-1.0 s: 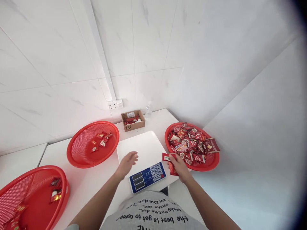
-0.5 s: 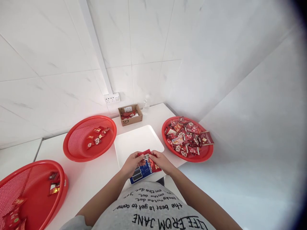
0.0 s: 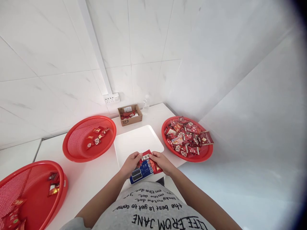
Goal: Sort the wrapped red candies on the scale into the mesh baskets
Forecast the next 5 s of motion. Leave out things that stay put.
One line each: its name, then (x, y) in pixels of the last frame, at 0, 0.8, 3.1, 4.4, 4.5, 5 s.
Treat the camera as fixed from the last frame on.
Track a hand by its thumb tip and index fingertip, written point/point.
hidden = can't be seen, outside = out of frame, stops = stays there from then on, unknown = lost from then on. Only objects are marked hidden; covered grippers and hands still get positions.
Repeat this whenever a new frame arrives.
red candy with white label: (146, 155) (134, 139) stops
red candy with gold lettering: (156, 167) (151, 156) (130, 148) stops
white and orange wrapped candy: hidden hidden hidden (184, 144) (187, 142) (161, 152)
left hand: (143, 153)/(141, 160) (149, 161)/(149, 162) (155, 163)/(154, 161) (147, 166)/(147, 164) (147, 165)/(147, 164) (150, 152)/(150, 151)
right hand: (148, 154)/(149, 158) (148, 159)/(148, 150) (179, 140)/(183, 134) (184, 141)/(187, 141) (188, 138)/(189, 139) (159, 145)/(159, 146)

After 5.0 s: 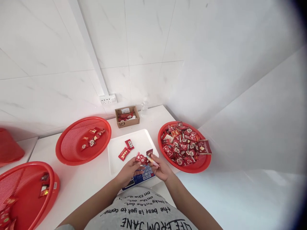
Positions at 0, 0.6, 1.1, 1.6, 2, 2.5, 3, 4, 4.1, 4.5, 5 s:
red candy with white dots: (141, 158) (137, 151) (137, 151) (137, 151) (137, 151) (137, 151) (138, 149) stops
dark red wrapped candy: (150, 153) (144, 157) (132, 158) stops
white and orange wrapped candy: (153, 162) (147, 164) (142, 165) (133, 155) (129, 154) (130, 151) (129, 151) (130, 147) stops
small red candy: hidden hidden hidden (137, 160) (134, 165) (140, 165) hidden hidden hidden hidden (134, 169)
left hand: (141, 161)/(142, 159) (135, 158)/(135, 156) (130, 157)/(128, 151) (128, 163)/(130, 161) (128, 162)/(129, 159) (131, 161)/(134, 156) (125, 154)/(129, 146) (131, 154)/(129, 141) (129, 155)/(128, 142) (128, 155)/(129, 147) (137, 170)/(136, 167)
right hand: (152, 155)/(153, 155) (145, 158)/(146, 159) (141, 158)/(142, 159) (135, 154)/(137, 151) (132, 163)/(131, 153) (138, 160)/(137, 158) (143, 153)/(141, 148) (141, 153)/(138, 146) (139, 156)/(136, 150) (136, 161)/(134, 157) (135, 171)/(134, 160)

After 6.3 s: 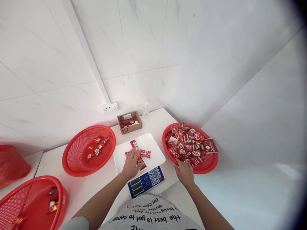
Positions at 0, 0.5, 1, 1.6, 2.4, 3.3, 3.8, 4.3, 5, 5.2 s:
left hand: (142, 162)/(140, 151) (144, 157)/(141, 148) (118, 166)/(114, 158) (95, 174)/(94, 170) (106, 158)/(100, 154) (132, 168)/(130, 160) (135, 171)/(135, 164) (136, 171)/(136, 166) stops
right hand: (176, 164)/(175, 159) (176, 164)/(176, 159) (177, 165)/(176, 159) (178, 166)/(176, 159) (178, 165)/(175, 159) (183, 150)/(183, 142) unknown

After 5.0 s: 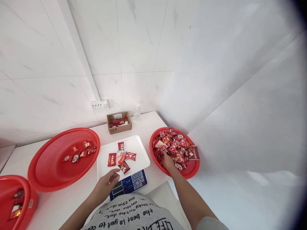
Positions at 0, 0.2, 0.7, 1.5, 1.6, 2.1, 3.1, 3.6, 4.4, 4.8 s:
handful of red candy packets: hidden hidden hidden (178, 155) (177, 153) (174, 155) (170, 156) (165, 153) (164, 157) (133, 177)
left hand: (119, 176)/(120, 171) (119, 176)/(120, 171) (118, 177)/(120, 172) (121, 178)/(123, 173) (121, 179)/(123, 174) (120, 180)/(122, 174) (121, 181)/(123, 175) (121, 183)/(123, 176) (127, 178)/(130, 174) (122, 166)/(125, 164)

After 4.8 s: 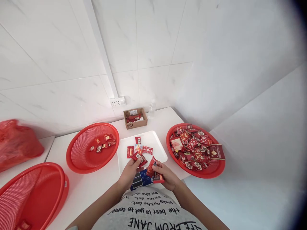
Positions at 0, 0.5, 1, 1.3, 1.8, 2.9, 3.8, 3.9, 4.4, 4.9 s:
handful of red candy packets: (153, 169) (143, 172) (146, 172) (146, 174) (146, 180) (183, 160) (181, 160) (181, 160) (181, 159) (180, 156)
red mesh basket: (93, 148) (93, 148) (93, 148) (93, 148) (93, 148) hidden (38, 202) stops
red mesh basket: (31, 197) (31, 197) (31, 197) (31, 197) (31, 197) (31, 197) (40, 164) (55, 155) (82, 146) (93, 141)
left hand: (141, 157)/(144, 156) (143, 167)/(143, 164) (145, 169)/(144, 164) (145, 166)/(144, 163) (142, 165)/(143, 159) unknown
right hand: (152, 167)/(148, 162) (145, 172)/(142, 166) (154, 158)/(148, 157) (146, 168)/(142, 161) (145, 172)/(140, 162) (183, 154)/(184, 153) (180, 155)/(181, 153) (180, 155)/(181, 153) (179, 155)/(180, 153) (177, 153)/(179, 151)

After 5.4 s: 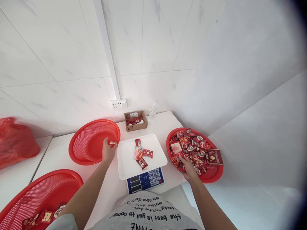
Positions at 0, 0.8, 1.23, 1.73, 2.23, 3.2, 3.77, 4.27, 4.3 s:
red candy with white label: (138, 142) (138, 142) (138, 142) (129, 140) (117, 136) (98, 138) stops
red candy with gold lettering: (113, 143) (97, 143) stops
red candy with white dots: (148, 153) (148, 153) (148, 153) (150, 153) (120, 135) (125, 146) (117, 143) (98, 152) (98, 152)
dark red wrapped candy: (142, 164) (142, 164) (142, 164) (142, 164) (142, 164) (105, 139) (103, 144) stops
white and orange wrapped candy: (139, 152) (134, 148) (104, 138) stops
small red candy: (140, 156) (137, 153) (93, 152) stops
handful of red candy packets: (181, 161) (180, 162) (180, 161) (180, 161) (180, 162) (181, 161) (180, 162) (169, 160) (166, 160)
left hand: (118, 145)/(111, 139) (134, 153)/(138, 148) (130, 144)/(128, 138) (152, 155)/(151, 149) (122, 137)/(121, 134) (118, 145)/(113, 136) (115, 144)/(119, 141) (118, 146)/(119, 143) (124, 148)/(125, 145)
right hand: (178, 156)/(180, 155) (178, 156)/(179, 154) (178, 156)/(181, 153) (179, 156)/(179, 154) (178, 156)/(179, 155) (178, 157)/(179, 155) (179, 157)/(180, 155) (170, 155)/(171, 152) (166, 155)/(167, 151)

